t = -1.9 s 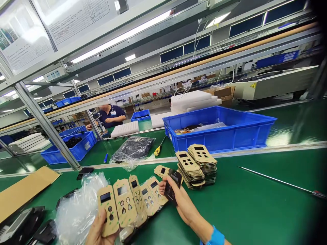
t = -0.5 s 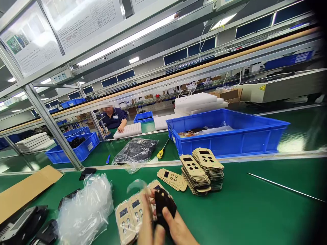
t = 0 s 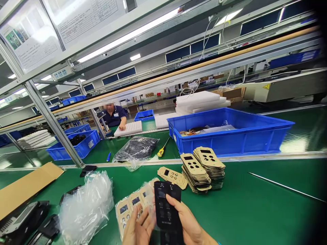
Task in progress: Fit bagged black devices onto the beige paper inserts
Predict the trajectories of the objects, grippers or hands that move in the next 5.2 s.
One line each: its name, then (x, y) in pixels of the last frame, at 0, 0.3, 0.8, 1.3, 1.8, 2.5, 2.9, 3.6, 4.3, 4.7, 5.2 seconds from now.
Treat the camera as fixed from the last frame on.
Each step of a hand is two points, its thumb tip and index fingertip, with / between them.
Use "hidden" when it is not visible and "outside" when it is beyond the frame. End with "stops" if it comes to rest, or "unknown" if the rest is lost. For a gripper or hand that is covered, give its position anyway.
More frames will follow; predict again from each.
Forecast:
set of black panels with beige backing: (167, 210) (160, 204) (160, 222) (168, 176) (172, 178) stops
set of black panels with beige backing: (137, 203) (137, 203) (137, 203) (137, 203) (137, 203) (137, 203) (137, 203) (139, 207) (143, 209) (142, 213) (143, 215)
clear plastic film strip: (147, 204) (129, 198) (79, 205) hidden hidden hidden hidden hidden hidden hidden hidden
clear plastic film strip: hidden hidden (142, 208) (142, 208) (137, 208) (76, 190) (71, 206) hidden hidden hidden hidden
left hand: (135, 203)/(140, 203) (142, 209)/(131, 201) (82, 200)/(80, 195) (121, 224)/(117, 208) (127, 225)/(125, 214) (74, 194)/(73, 187) (86, 206)/(80, 200) (124, 224)/(119, 216) (133, 220)/(123, 206) (123, 219)/(124, 204) (135, 213)/(139, 201)
right hand: (165, 194)/(156, 200) (157, 204)/(153, 193) (152, 228)/(149, 210) (155, 175)/(159, 170) (157, 205)/(156, 192) (158, 202)/(152, 189) (162, 201)/(160, 189) (161, 192)/(158, 189) (158, 191)/(150, 192) (166, 186)/(157, 190) (156, 203)/(148, 203)

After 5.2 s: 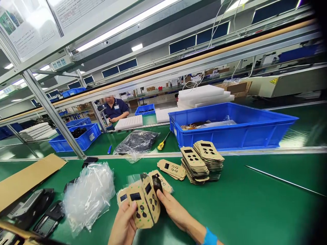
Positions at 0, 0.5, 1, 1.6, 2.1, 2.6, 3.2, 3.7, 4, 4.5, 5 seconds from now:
set of black panels with beige backing: (144, 201) (126, 197) (145, 198) (145, 215) (157, 210) (165, 190) (151, 180) (168, 169) (170, 168) stops
clear plastic film strip: hidden (140, 177) (146, 185) (135, 206) (143, 216) (83, 186) (84, 193) hidden hidden hidden hidden
left hand: (136, 199)/(140, 189) (118, 196)/(116, 187) (135, 196)/(135, 187) (123, 196)/(137, 195) (135, 201)/(142, 200) (94, 192)/(91, 180) (96, 198)/(95, 188) (122, 215)/(121, 205) (122, 214)/(121, 204) (124, 216)/(120, 204) (126, 211)/(118, 194)
right hand: (156, 191)/(148, 191) (164, 177)/(159, 173) (162, 183)/(150, 185) (154, 209)/(139, 196) (155, 224)/(145, 198) (163, 191)/(155, 182) (148, 186)/(148, 174) (165, 177)/(162, 169) (165, 186)/(161, 180) (160, 182)/(155, 175) (160, 186)/(157, 179)

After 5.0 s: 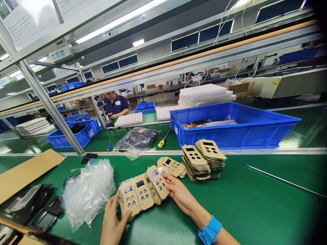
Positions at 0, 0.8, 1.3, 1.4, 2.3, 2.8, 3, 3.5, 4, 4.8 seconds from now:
set of black panels with beige backing: (144, 192) (149, 202) (151, 202) (148, 205) (129, 198) (133, 194) (131, 188) (134, 188) (150, 195) (146, 200)
clear plastic film strip: hidden hidden hidden hidden hidden (150, 181) (147, 179) (139, 174) (151, 183) (136, 175)
left hand: (126, 207)/(118, 190) (136, 203)/(127, 181) (137, 205)/(138, 189) (136, 207)/(134, 187) (115, 192)/(122, 183) (121, 188)/(120, 178) (126, 185)/(126, 178) (130, 185)/(130, 178) (139, 188)/(141, 181) (137, 195)/(140, 187)
right hand: (162, 183)/(158, 177) (165, 184)/(158, 184) (167, 180)/(163, 180) (166, 177)/(163, 175) (166, 172)/(160, 170) (167, 174)/(159, 174) (166, 178)/(161, 168) (173, 172)/(164, 167) (168, 176)/(159, 175) (156, 197)/(151, 181)

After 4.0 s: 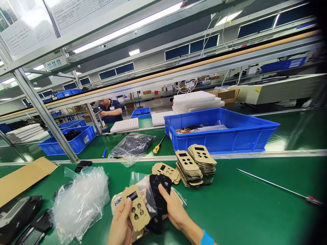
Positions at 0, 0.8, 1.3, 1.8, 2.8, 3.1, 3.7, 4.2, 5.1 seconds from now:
set of black panels with beige backing: (144, 204) (139, 209) (143, 227) (151, 203) (161, 172) (165, 172) stops
set of black panels with beige backing: (149, 207) (149, 207) (149, 207) (149, 207) (149, 207) (149, 207) (149, 207) (149, 207) (139, 201)
clear plastic film strip: (145, 191) (130, 182) (134, 204) (74, 182) hidden hidden hidden hidden hidden
clear plastic film strip: hidden (167, 198) (167, 198) (167, 198) (140, 224) (89, 192) (78, 194) hidden hidden
left hand: (132, 196)/(135, 189) (131, 204)/(134, 195) (133, 199)/(137, 196) (88, 195)/(83, 181) (138, 243)/(142, 233) (97, 197)/(100, 196) (78, 205)/(84, 201) (133, 228)/(127, 210) (120, 205)/(117, 201)
right hand: (160, 183)/(153, 182) (149, 206)/(144, 189) (148, 228)/(135, 204) unknown

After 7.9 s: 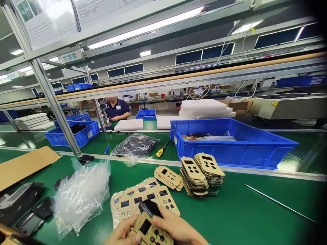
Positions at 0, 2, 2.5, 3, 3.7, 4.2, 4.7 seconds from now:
set of black panels with beige backing: (152, 228) (164, 226) (163, 208) (161, 173) (168, 176) stops
set of black panels with beige backing: (148, 203) (148, 203) (148, 203) (148, 203) (148, 203) (144, 209) (144, 210)
clear plastic film strip: hidden (128, 204) (89, 182) hidden hidden hidden hidden
left hand: (140, 237)/(150, 220) (134, 206)/(140, 201) (95, 186)/(100, 179) (92, 198)/(91, 188) (94, 177)/(92, 178) (79, 191)/(80, 190) (99, 169)/(93, 176)
right hand: (154, 215)/(144, 215) (159, 225)/(154, 216) (160, 207)/(157, 194) (156, 175)/(160, 170) (164, 200)/(166, 193) (164, 194)/(163, 191) (163, 194)/(161, 189)

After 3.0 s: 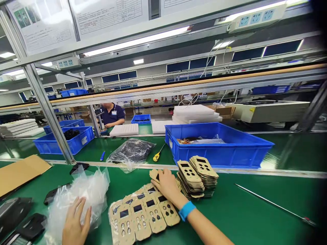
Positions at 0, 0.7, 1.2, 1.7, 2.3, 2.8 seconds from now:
set of black panels with beige backing: (160, 178) (167, 180) stops
set of black panels with beige backing: (148, 216) (148, 216) (146, 217) (146, 217) (149, 228) (152, 228)
left hand: (89, 208)/(87, 198) (92, 185)/(89, 187) (76, 201)/(76, 200) (96, 176)/(89, 184) (133, 215)/(130, 190) (146, 234)/(150, 218)
right hand: (155, 180)/(159, 175) (164, 205)/(166, 198) (164, 199)/(162, 196) (163, 199)/(160, 194) (162, 204)/(157, 198) (173, 188)/(172, 182)

